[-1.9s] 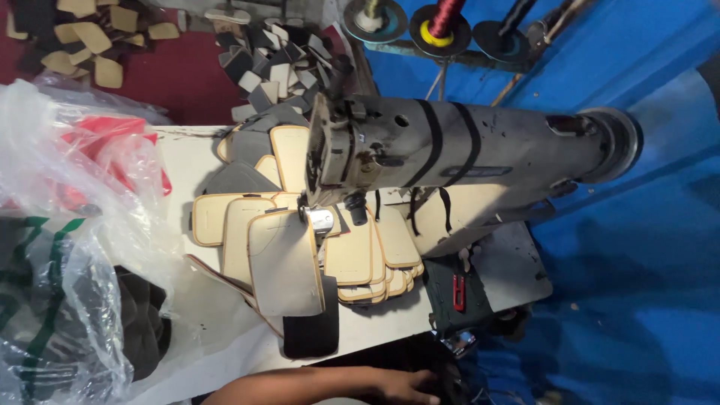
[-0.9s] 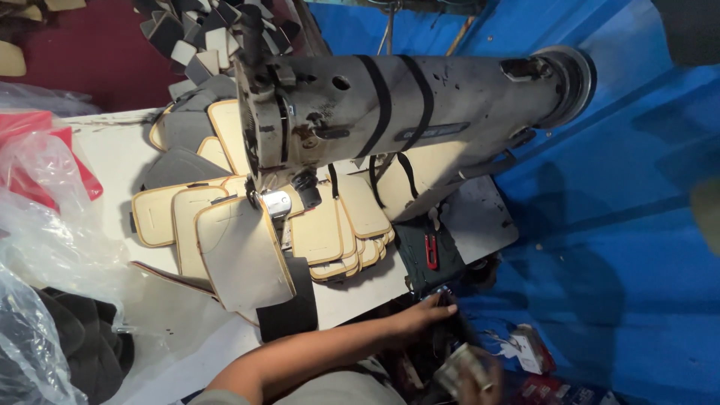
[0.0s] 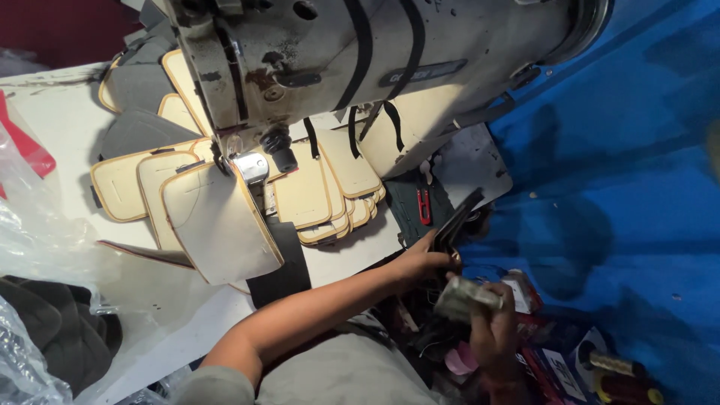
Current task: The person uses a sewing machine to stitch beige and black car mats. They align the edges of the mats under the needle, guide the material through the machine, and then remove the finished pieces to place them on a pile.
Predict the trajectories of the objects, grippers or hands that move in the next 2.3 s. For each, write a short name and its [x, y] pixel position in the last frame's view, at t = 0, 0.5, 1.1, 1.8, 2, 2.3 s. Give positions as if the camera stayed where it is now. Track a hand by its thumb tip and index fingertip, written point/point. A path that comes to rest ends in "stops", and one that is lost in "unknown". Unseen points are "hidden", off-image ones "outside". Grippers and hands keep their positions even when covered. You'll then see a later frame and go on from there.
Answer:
dark wallet: [456, 225] [471, 237] [469, 230] [465, 228] [470, 229] [463, 236]
folded banknotes: [467, 299] [494, 290] [474, 293] [465, 285] [465, 271] [470, 271]
left hand: [452, 261]/[459, 240] [443, 264]/[473, 235] [457, 266]/[459, 237] [447, 263]/[440, 220] [452, 269]/[439, 222] [459, 281]/[433, 227]
right hand: [480, 297]/[483, 289] [504, 289]/[514, 279] [485, 294]/[490, 287] [468, 283]/[472, 277] [461, 278]/[467, 280] [466, 279]/[469, 272]

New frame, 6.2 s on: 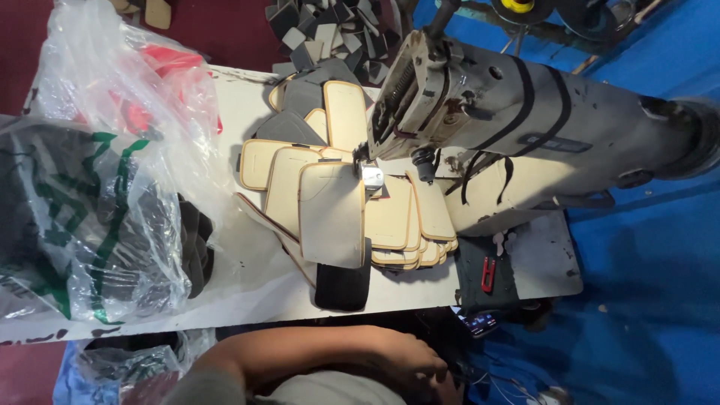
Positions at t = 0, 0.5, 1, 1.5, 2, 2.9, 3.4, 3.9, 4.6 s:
beige rounded panel with dark backing: [332, 214] [332, 214] [325, 221] [325, 222] [326, 218] [321, 199] [321, 197] [320, 189] [319, 178]
left hand: [421, 387]/[430, 376] [314, 254]/[289, 229] [314, 229]/[277, 181] [319, 236]/[302, 195] [319, 235]/[302, 192] [319, 251]/[301, 234] [327, 236]/[334, 233] [332, 223]/[334, 215] [334, 207]/[331, 197]
right hand: [415, 390]/[418, 379] [388, 284]/[387, 265] [357, 258]/[346, 256] [360, 268]/[346, 265] [360, 262]/[346, 267] [359, 240]/[352, 255] [360, 237]/[351, 247] [360, 238]/[352, 247] [356, 224]/[348, 234]

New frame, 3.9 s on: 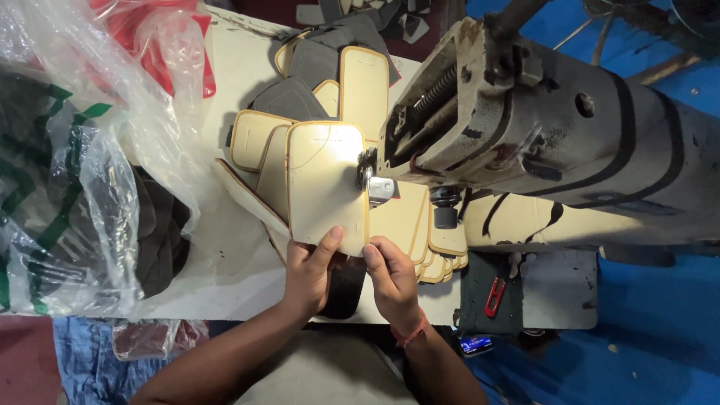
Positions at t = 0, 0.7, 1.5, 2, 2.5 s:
beige rounded panel with dark backing: [326, 187] [326, 174] [323, 161] [324, 153] [323, 147]
left hand: [336, 231]/[340, 220] [340, 214]/[339, 199] [342, 188]/[340, 182] [345, 174]/[343, 169] [342, 167]/[336, 152]
right hand: [367, 250]/[358, 258] [365, 235]/[354, 243] [412, 239]/[411, 231] [589, 251]/[599, 254] [581, 249]/[597, 246]

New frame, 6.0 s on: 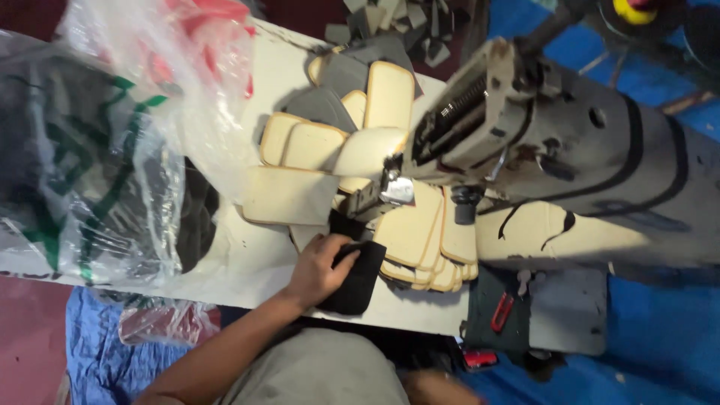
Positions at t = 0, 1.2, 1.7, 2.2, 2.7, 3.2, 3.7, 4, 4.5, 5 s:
black mat piece: [353, 277] [354, 262] [351, 255] hidden hidden hidden hidden hidden hidden hidden
beige panel with tan edging: [459, 239] [424, 237] [441, 282] [349, 260] [348, 260] [346, 260] [345, 255] [349, 243] [352, 226] [349, 216]
left hand: [354, 257]/[349, 244] [347, 251]/[344, 224] [344, 238]/[343, 222] [329, 233]/[343, 221] [336, 238]/[344, 226] [332, 237]/[341, 228] [336, 237]/[343, 227] [344, 224]/[344, 208] [351, 207]/[350, 190] [348, 195]/[349, 180]
right hand: [411, 325]/[409, 319] [417, 255]/[453, 229] [460, 293]/[464, 277] [375, 278]/[382, 262] [377, 281]/[386, 262] [382, 283]/[375, 275] [384, 273]/[374, 263] [385, 267]/[375, 262] [388, 252]/[376, 256] [590, 260]/[607, 260]

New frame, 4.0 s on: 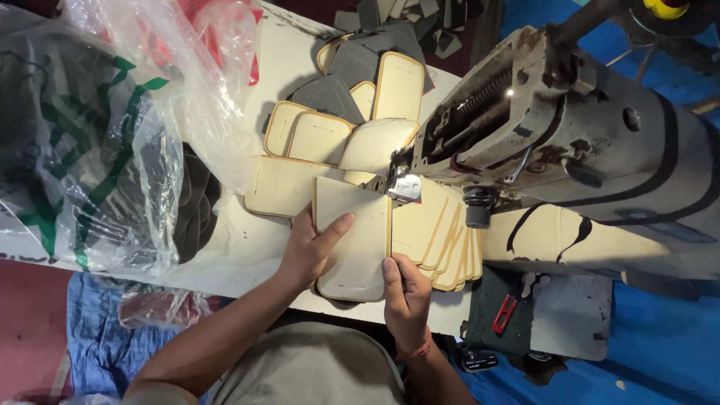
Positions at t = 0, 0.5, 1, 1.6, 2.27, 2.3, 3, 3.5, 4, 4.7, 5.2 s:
beige panel with tan edging: [352, 239] [354, 223] [352, 212] [353, 208] [353, 209] [355, 209] [352, 210] [351, 208] [351, 204] stops
left hand: [347, 217]/[348, 201] [355, 201]/[355, 183] [352, 188]/[355, 173] [353, 188]/[355, 172] [353, 186]/[355, 171] [353, 188]/[355, 173] [345, 244]/[345, 214] [347, 246]/[349, 216] [348, 238]/[349, 210] [352, 255]/[355, 214] [349, 239]/[350, 213]
right hand: [388, 263]/[378, 258] [391, 248]/[379, 251] [602, 265]/[619, 266] [595, 260]/[622, 264] [449, 264]/[450, 253] [425, 264]/[424, 252] [376, 272]/[363, 266] stops

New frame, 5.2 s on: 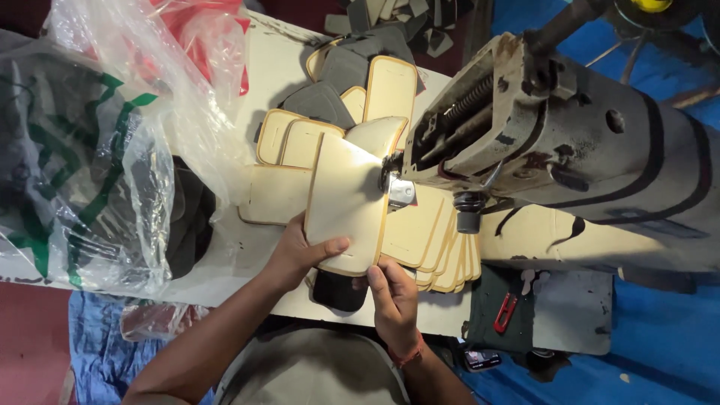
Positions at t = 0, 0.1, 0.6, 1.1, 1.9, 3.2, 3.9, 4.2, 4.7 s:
beige panel with tan edging: [347, 205] [347, 205] [346, 195] [347, 178] [347, 154] [313, 176] [315, 198] [316, 195] [320, 180]
left hand: [344, 243]/[345, 217] [344, 243]/[347, 223] [345, 233]/[347, 215] [346, 217]/[347, 196] [349, 190]/[348, 170] [337, 207]/[342, 196] [350, 217]/[350, 207] [353, 212]/[354, 208] [347, 203]/[347, 203]
right hand: [374, 270]/[359, 267] [375, 270]/[360, 265] [377, 258]/[362, 260] [376, 245]/[362, 249] [358, 263]/[347, 265] [344, 283]/[341, 283] stops

